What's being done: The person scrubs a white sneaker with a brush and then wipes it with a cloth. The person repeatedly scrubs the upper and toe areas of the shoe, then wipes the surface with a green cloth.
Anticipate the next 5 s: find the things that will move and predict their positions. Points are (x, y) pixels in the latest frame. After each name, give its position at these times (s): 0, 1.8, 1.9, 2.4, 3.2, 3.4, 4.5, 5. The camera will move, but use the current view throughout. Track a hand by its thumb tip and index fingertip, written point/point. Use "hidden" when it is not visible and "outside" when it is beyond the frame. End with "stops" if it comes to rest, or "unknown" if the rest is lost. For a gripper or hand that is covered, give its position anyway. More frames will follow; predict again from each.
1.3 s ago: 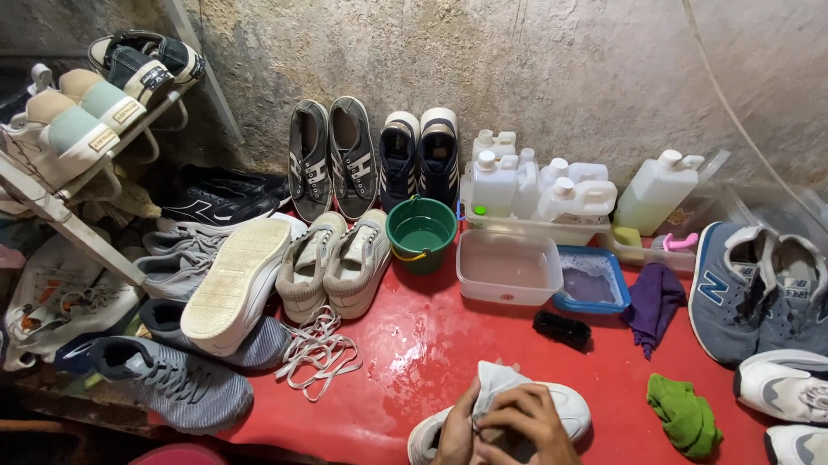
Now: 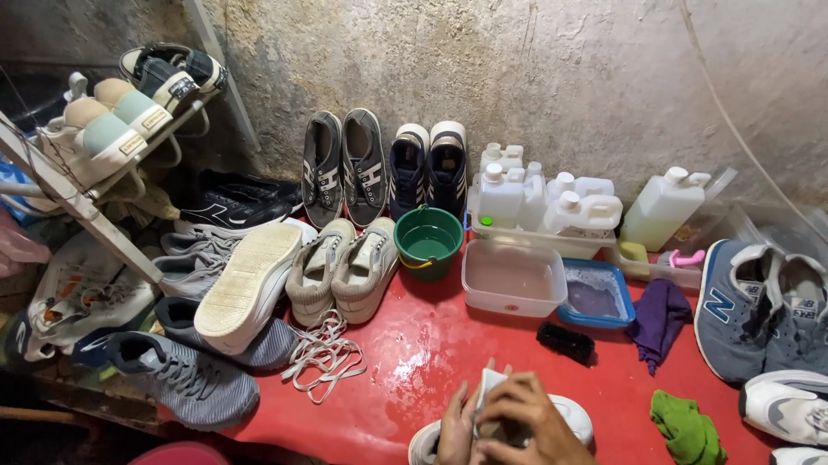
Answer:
white sneaker: (502, 434) (496, 428) (496, 428) (490, 427) (483, 429) stops
small dark scrubbing brush: (505, 429) hidden (592, 437) (527, 422) (517, 405) (511, 410) (509, 387) (516, 371)
left hand: (467, 381)/(498, 361) (480, 363)/(513, 353) (479, 364)/(510, 352) (483, 376)/(496, 357) (483, 375)/(506, 365) (483, 373)/(500, 369) (463, 363)/(498, 364) (462, 362)/(499, 360)
right hand: (479, 431)/(483, 413) (607, 440)/(601, 431) (590, 434)/(585, 424) (497, 424)/(508, 406) (482, 424)/(488, 398) (482, 418)/(486, 391) (480, 407)/(483, 386) (486, 391)/(491, 368)

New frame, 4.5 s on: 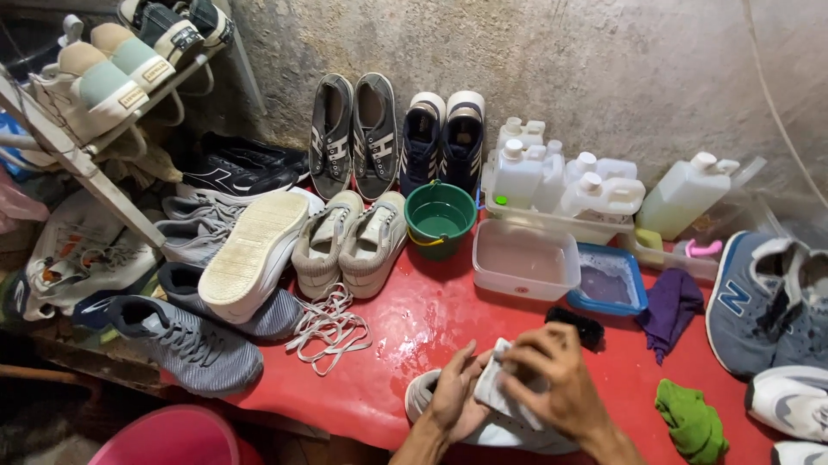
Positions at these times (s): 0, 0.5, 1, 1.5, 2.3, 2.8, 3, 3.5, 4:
small dark scrubbing brush: (524, 371) (532, 356) (517, 374) (521, 371) (525, 382) (524, 377) (526, 379) (528, 384) (517, 391)
right hand: (493, 390)/(498, 369) (499, 374)/(506, 352) (491, 396)/(493, 377) (493, 390)/(496, 369) (488, 397)/(495, 382) (492, 394)/(500, 379) (495, 389)/(501, 368) (500, 389)/(504, 368) (491, 394)/(496, 373)

